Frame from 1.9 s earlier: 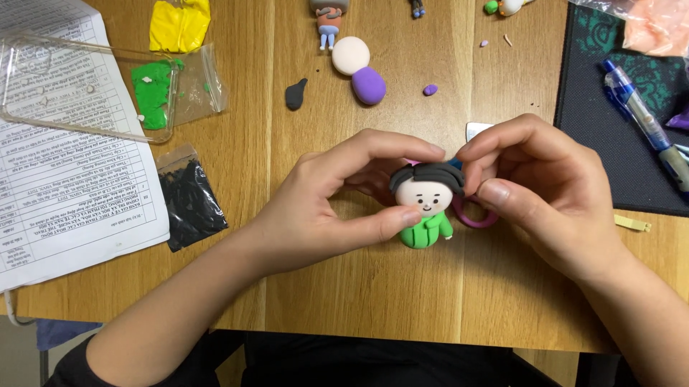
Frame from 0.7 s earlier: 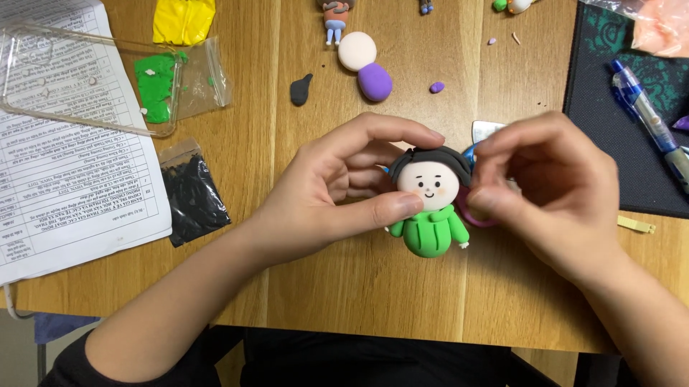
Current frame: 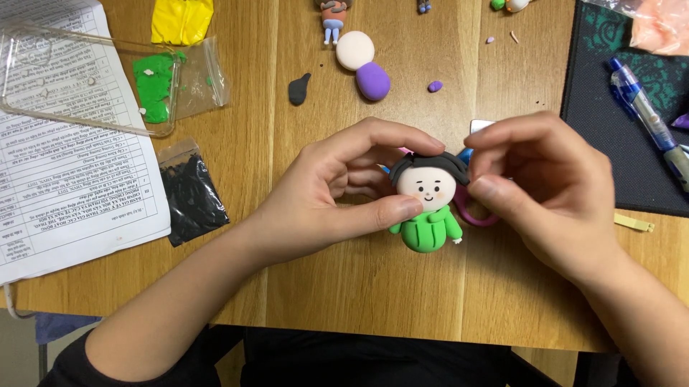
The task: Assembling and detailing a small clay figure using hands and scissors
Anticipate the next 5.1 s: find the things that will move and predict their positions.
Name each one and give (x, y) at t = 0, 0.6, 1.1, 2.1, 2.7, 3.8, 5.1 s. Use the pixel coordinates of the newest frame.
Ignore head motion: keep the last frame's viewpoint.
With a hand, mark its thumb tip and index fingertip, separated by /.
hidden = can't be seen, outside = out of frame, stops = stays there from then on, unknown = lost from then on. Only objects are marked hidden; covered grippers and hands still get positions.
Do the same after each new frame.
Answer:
clay figure with green hoodie: (426, 202) (429, 200) (335, 202) stops
black clay lump: (298, 90) (298, 90) (298, 90) (298, 90) (298, 90) (300, 92) (374, 133)
left hand: (417, 208)/(435, 154) (422, 217)/(437, 153) (331, 209)/(338, 158) (267, 167)/(277, 133) (291, 118)/(297, 74) (299, 122)/(296, 73) (353, 156)/(354, 140)
right hand: (477, 180)/(476, 142) (478, 177)/(459, 143) (434, 208)/(432, 175) (401, 197)/(396, 176) (418, 153)/(420, 151) (424, 189)/(440, 173) (391, 125)/(402, 129)

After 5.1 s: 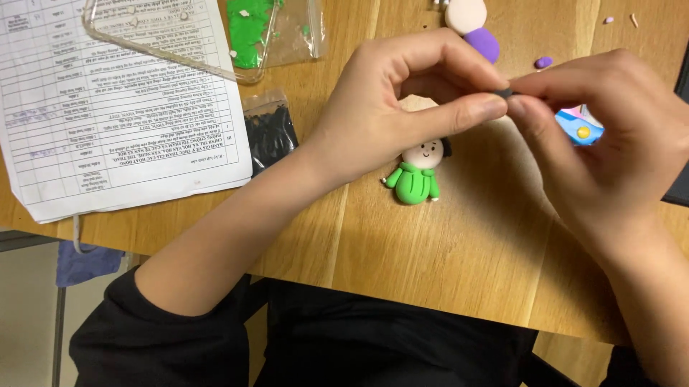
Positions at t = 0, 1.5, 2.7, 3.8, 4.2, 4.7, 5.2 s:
blue and pink scissors: (581, 131) (581, 131) (581, 131) (581, 131) (587, 142) (605, 155) (688, 89)
black clay lump: (498, 95) hidden hidden hidden hidden (397, 53) (397, 53)
left hand: (501, 109)/(502, 92) (407, 69)/(413, 51) (425, 97)/(448, 97) (416, 103)/(444, 89) (421, 90)/(442, 85) (532, 235)/(527, 234) (555, 200)/(546, 183)
right hand: (511, 90)/(522, 95) (625, 138)/(611, 189) (518, 171)/(522, 159) (499, 203)/(515, 155) (580, 163)/(602, 109) (591, 172)/(617, 125) (675, 125)/outside

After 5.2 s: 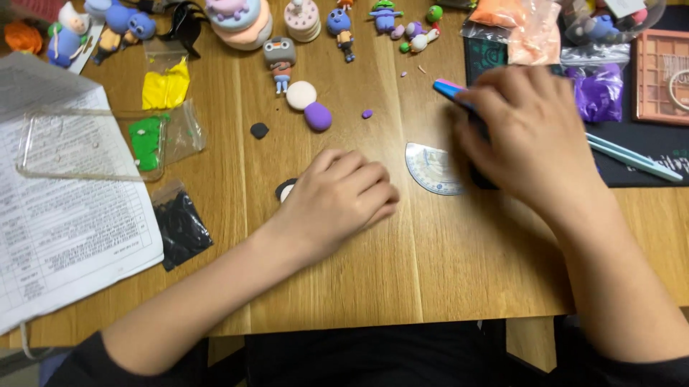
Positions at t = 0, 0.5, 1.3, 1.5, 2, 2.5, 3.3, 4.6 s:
blue and pink scissors: (472, 103) (495, 109) stops
clear plastic protractor piece: (434, 169) (425, 168) (430, 141) (415, 135) (377, 158) (384, 163) (375, 162) (388, 171)
left hand: (397, 206)/(384, 196) (396, 184)/(404, 166) (392, 161)/(400, 151) (376, 170)/(392, 149) (244, 108)/(248, 105) (251, 115)/(259, 114) (254, 113)/(253, 119) (252, 113)/(252, 119)
right hand: (457, 132)/(458, 106) (434, 197)/(426, 149) (428, 167)/(408, 119) (421, 161)/(407, 105) (383, 192)/(376, 152) (393, 198)/(381, 162) (387, 186)/(374, 145) (390, 197)/(375, 154)

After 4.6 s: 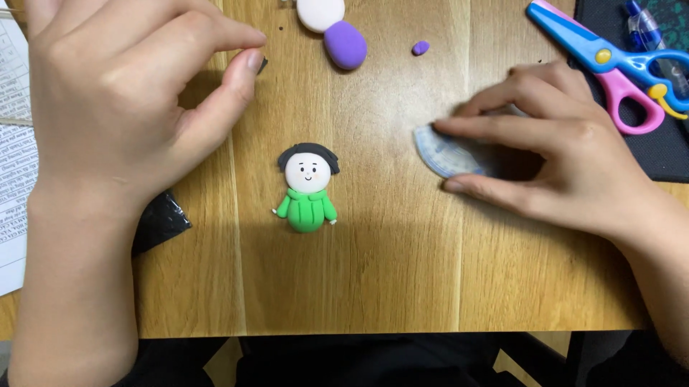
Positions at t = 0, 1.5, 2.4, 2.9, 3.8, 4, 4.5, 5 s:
small black clay strip: (454, 157) (454, 157) (454, 157) (454, 157) (454, 157) (447, 159) (438, 142) (445, 145)
clear plastic protractor piece: (452, 151) (454, 154) (567, 64) (451, 152) (520, 81) stops
left hand: (243, 36)/(243, 47) (235, 39)/(240, 41) (225, 28)/(229, 40) (217, 26)/(228, 38) (237, 38)/(242, 50) (248, 68)/(260, 63) (255, 92)/(276, 86) (293, 258)/(314, 103)
right hand: (447, 187)/(433, 121) (468, 182)/(453, 98) (564, 110)/(572, 41) (468, 178)/(446, 126) (483, 125)/(474, 103) (462, 142)/(444, 127) (463, 138)/(462, 118) (541, 124)/(565, 50)

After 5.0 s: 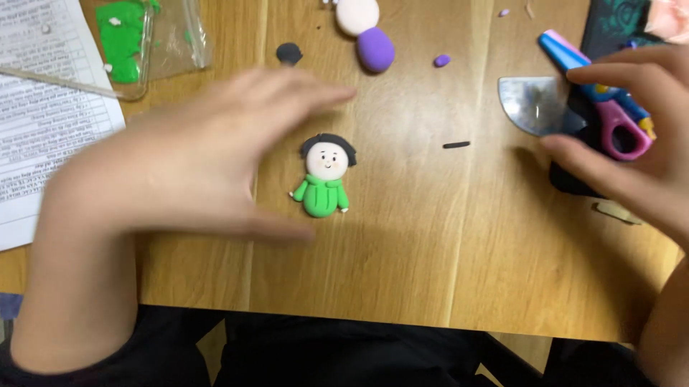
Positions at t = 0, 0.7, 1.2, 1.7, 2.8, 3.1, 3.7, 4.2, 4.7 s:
clay figure with green hoodie: (324, 176) (324, 180) (323, 179) (325, 180) (420, 221) stops
small black clay strip: (456, 144) (456, 144) (456, 144) (456, 144) (456, 144) (448, 154) (420, 183) stops
clear plastic protractor piece: (535, 104) (535, 104) (538, 115) (462, 146) (524, 98) stops
left hand: (310, 237)/(345, 97) (313, 226)/(347, 125) (323, 227)/(350, 130) (326, 230)/(355, 125) (406, 271)/(433, 149) (387, 214)/(400, 141) (419, 186)/(416, 181) (422, 192)/(408, 186) (423, 206)/(407, 184)
right hand: (545, 141)/(571, 77) (528, 139)/(556, 73) (534, 146)/(545, 89) (460, 173)/(457, 120) (474, 167)/(471, 136) (460, 154)/(460, 142) (442, 185)/(441, 181) (427, 181)/(435, 173) (425, 189)/(435, 177)

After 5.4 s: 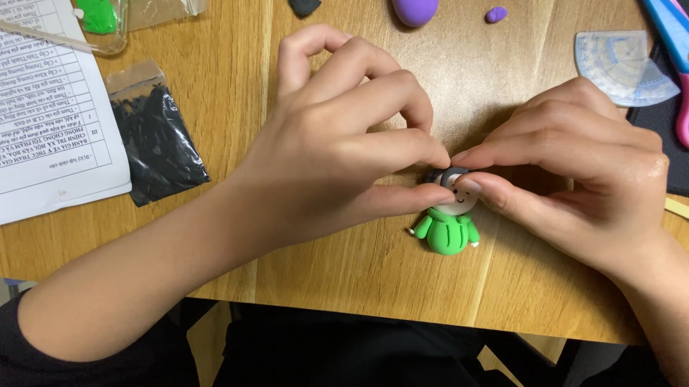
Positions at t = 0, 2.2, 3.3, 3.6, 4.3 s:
small black clay strip: (451, 174) (437, 167) (434, 170) stops
left hand: (465, 184)/(429, 163) (416, 158)/(398, 180) (417, 164)/(395, 183) (420, 165)/(396, 184) (425, 162)/(400, 184)

